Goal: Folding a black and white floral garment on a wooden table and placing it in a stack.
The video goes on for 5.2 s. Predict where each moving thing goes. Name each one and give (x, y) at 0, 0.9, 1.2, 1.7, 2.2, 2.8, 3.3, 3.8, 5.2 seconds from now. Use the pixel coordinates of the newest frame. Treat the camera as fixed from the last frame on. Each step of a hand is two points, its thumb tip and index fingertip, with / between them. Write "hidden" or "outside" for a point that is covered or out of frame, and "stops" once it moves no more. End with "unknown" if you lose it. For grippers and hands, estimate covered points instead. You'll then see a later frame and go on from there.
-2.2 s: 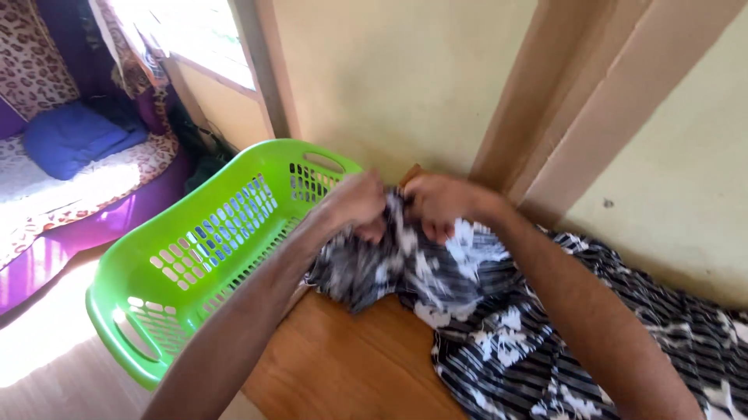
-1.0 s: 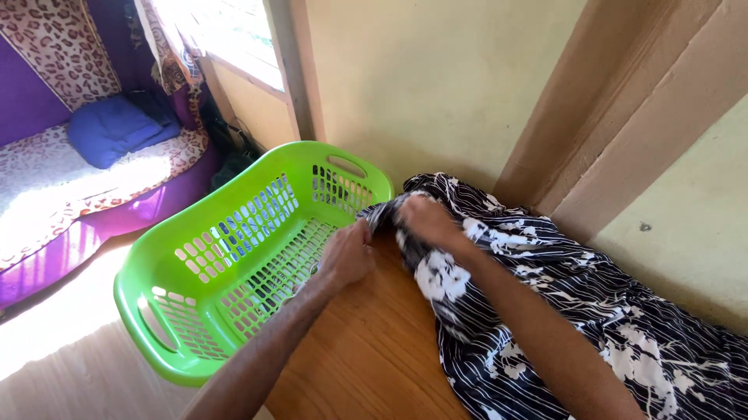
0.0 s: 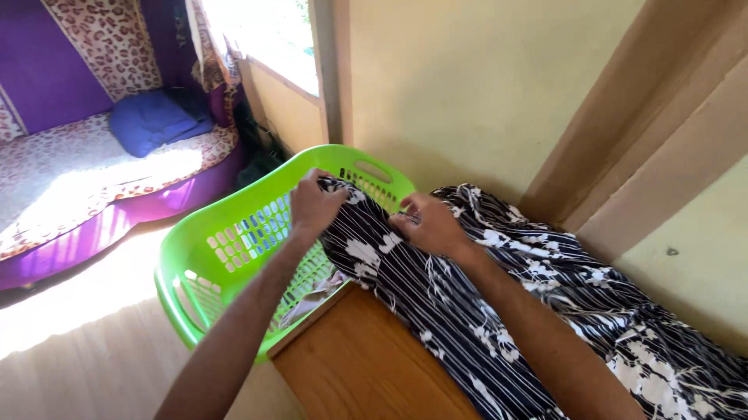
black and white striped floral garment: (596, 338) (586, 354) (563, 351) (520, 350) (603, 398) (534, 375) (524, 373) (567, 401) outside
left hand: (344, 188)/(330, 175) (331, 303)/(338, 293) (292, 311)/(292, 302) (239, 339)/(248, 331) (377, 256)/(378, 253) (643, 370)/(643, 347) outside outside outside
right hand: (394, 218)/(404, 207) (355, 319)/(356, 304) (310, 321)/(318, 320) (261, 345)/(268, 349) (379, 279)/(385, 281) (651, 357)/(656, 344) outside outside outside

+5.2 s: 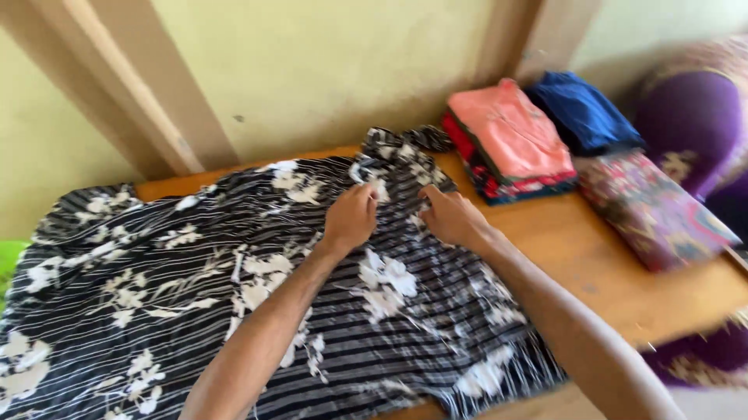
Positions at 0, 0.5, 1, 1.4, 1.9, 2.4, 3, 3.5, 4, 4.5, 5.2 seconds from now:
black and white striped floral garment: (251, 292) (270, 282) (271, 262) (273, 265) (272, 266) (267, 244) (267, 240) (269, 245) (274, 262) (278, 263) (259, 274)
left hand: (375, 198)/(376, 196) (340, 178)/(332, 153) (321, 148)/(309, 140) (339, 152)/(335, 145) (359, 172)/(353, 161) (374, 162)/(371, 151) (340, 133)/(342, 113) (337, 124)/(330, 113) (374, 178)/(365, 153) (352, 144)/(348, 144) (346, 176)/(337, 155)
right hand: (422, 212)/(424, 194) (385, 161)/(399, 134) (396, 106)/(417, 72) (403, 123)/(414, 109) (379, 139)/(379, 133) (427, 57)/(432, 58) (352, 108)/(351, 109) (356, 111)/(360, 110) (375, 110)/(380, 98) (382, 128)/(389, 124) (419, 144)/(432, 138)

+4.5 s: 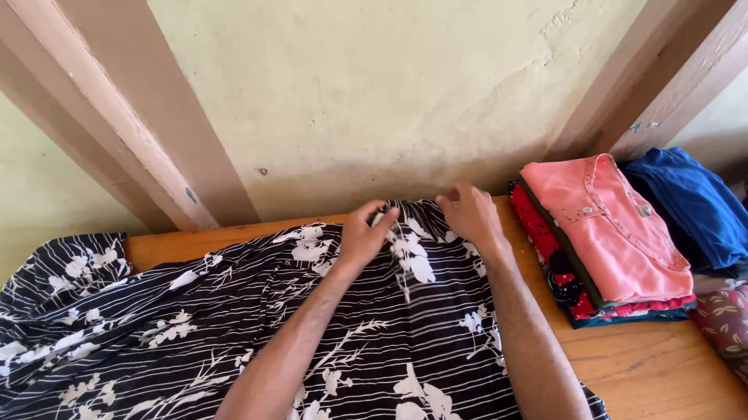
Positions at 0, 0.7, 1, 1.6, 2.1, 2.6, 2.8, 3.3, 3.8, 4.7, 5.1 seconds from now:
black and white striped floral garment: (286, 367) (259, 385) (221, 419) outside outside outside outside (272, 415) (287, 391) (270, 400) (242, 404)
left hand: (398, 214)/(391, 209) (389, 266)/(380, 237) (468, 390)/(464, 343) outside outside outside (418, 391)/(419, 375) (275, 284)/(267, 245) (278, 226)/(269, 224) (78, 285)/(77, 263) (7, 303)/outside
right hand: (439, 196)/(446, 190) (484, 223)/(501, 216) (511, 319)/(537, 298) outside outside outside outside/(480, 394) (379, 277)/(377, 246) (402, 229)/(404, 222) (285, 259)/(283, 242) (84, 318)/(83, 281)

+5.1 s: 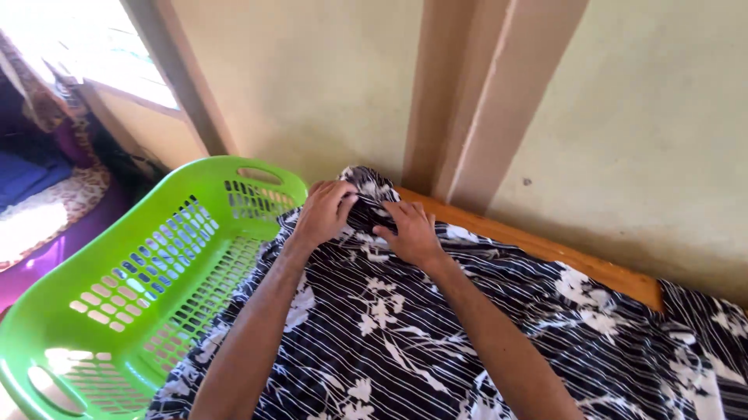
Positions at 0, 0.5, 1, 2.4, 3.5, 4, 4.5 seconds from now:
black and white striped floral garment: (462, 356) (462, 349) (458, 352) (448, 347) (414, 351) (399, 345) (395, 352)
left hand: (354, 196)/(352, 190) (338, 203)/(335, 188) (295, 205)/(296, 188) (308, 207)/(299, 187) (289, 193)/(285, 189) (309, 220)/(303, 211) (318, 241)/(300, 226)
right hand: (377, 230)/(385, 204) (419, 180)/(415, 170) (380, 240)/(385, 221) (411, 208)/(414, 201) (339, 231)/(350, 214) (337, 216)/(343, 214) (347, 198)/(353, 201)

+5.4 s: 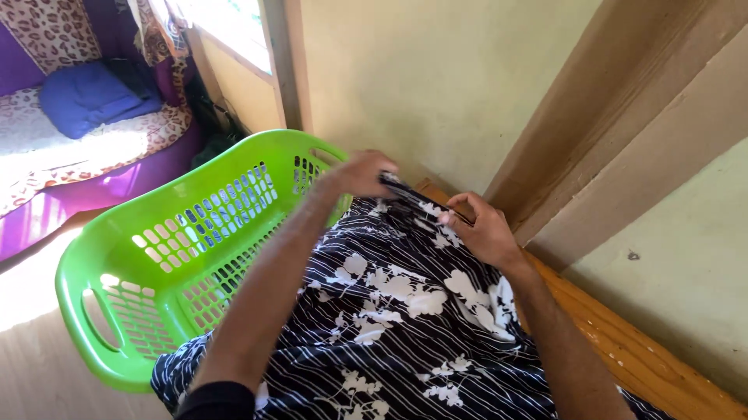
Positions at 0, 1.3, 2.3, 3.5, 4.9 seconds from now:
black and white striped floral garment: (438, 379) (423, 399) (414, 400) (477, 408) outside
left hand: (393, 197)/(388, 181) (342, 276)/(325, 260) (301, 294)/(285, 283) (461, 248)/(462, 237) (562, 279)/(559, 268)
right hand: (445, 208)/(454, 200) (359, 257)/(368, 241) (376, 238)/(384, 229) (491, 266)/(499, 270) (674, 366)/(688, 362)

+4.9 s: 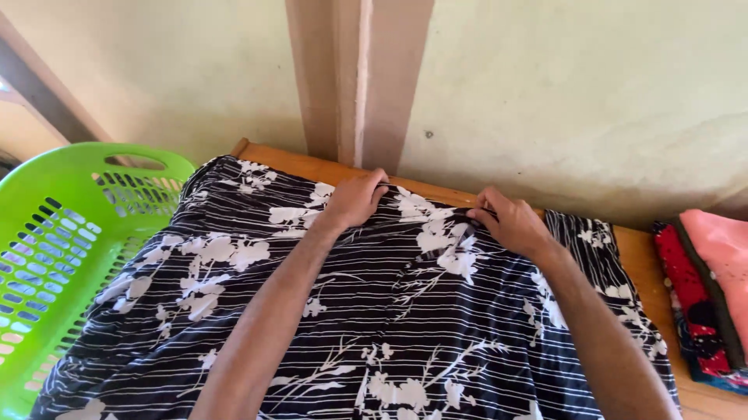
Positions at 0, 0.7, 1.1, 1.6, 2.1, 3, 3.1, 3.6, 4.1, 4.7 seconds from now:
black and white striped floral garment: (380, 333) (383, 343) (387, 345) (383, 351) (385, 373) (380, 351) (377, 349) (375, 349) (368, 355) (351, 338)
left hand: (386, 188)/(383, 181) (444, 245)/(428, 229) (447, 260)/(440, 251) (457, 248)/(443, 239) (469, 240)/(460, 253) (268, 203)/(258, 199) (256, 196)/(251, 187) (239, 161)/(243, 159) (289, 203)/(291, 196) (206, 186)/(209, 164)
right hand: (470, 214)/(480, 206) (487, 233)/(490, 226) (537, 291)/(539, 283) (521, 304)/(529, 274) (466, 261)/(474, 221) (458, 261)/(458, 254) (452, 267)/(452, 262) (429, 277)/(430, 266) (316, 249)/(322, 220) (251, 235)/(262, 236)

